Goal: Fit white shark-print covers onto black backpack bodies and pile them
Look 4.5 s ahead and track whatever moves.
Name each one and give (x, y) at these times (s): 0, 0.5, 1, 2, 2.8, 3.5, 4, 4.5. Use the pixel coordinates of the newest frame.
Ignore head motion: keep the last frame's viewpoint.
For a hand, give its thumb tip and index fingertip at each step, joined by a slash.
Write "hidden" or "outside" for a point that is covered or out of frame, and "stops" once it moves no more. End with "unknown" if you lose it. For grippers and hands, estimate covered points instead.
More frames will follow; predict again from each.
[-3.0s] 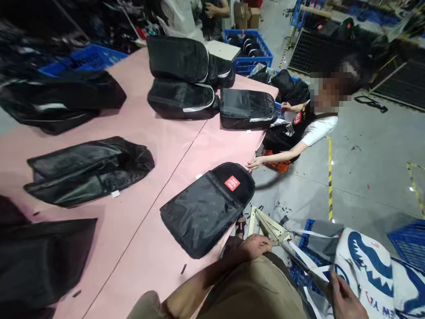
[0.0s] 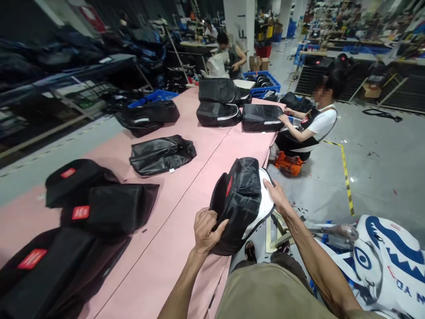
shark-print backpack with black lining: (240, 206) (197, 237) (221, 232) (273, 242) (332, 245) (333, 234) (335, 238) (327, 228)
left hand: (225, 218)/(216, 228) (196, 239)/(169, 231) (189, 232)/(188, 215) (249, 214)/(262, 200) (336, 225)/(346, 226) (342, 204)/(325, 207) (339, 207)/(322, 210) (309, 193)/(299, 194)
right hand: (264, 179)/(267, 179) (212, 225)/(213, 230) (251, 224)/(253, 227) (293, 215)/(288, 213) (374, 249)/(368, 264) unknown

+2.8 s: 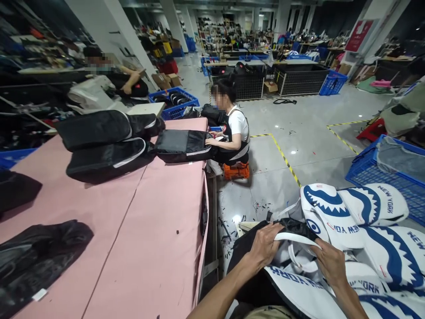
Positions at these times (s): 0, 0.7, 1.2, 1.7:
shark-print backpack with black lining: (282, 264) (283, 242) (287, 243) (276, 240)
left hand: (280, 235)/(287, 229) (279, 205)/(269, 215) (277, 211)/(269, 220) (250, 211)/(243, 216)

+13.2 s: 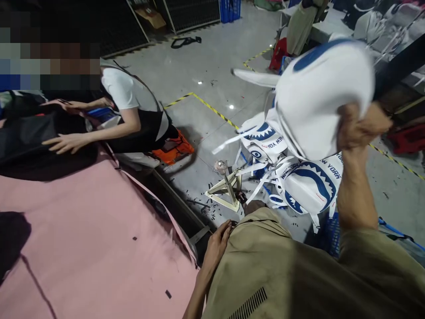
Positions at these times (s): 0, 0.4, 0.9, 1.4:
shark-print backpack with black lining: (324, 99) (287, 148) (284, 148) (282, 150)
left hand: (230, 226)/(232, 220) (232, 224)/(234, 217) (228, 198)/(228, 190) (222, 169)/(223, 164)
right hand: (326, 119)/(324, 128) (277, 164)/(279, 162) (274, 167)/(276, 164) (252, 181)/(248, 183)

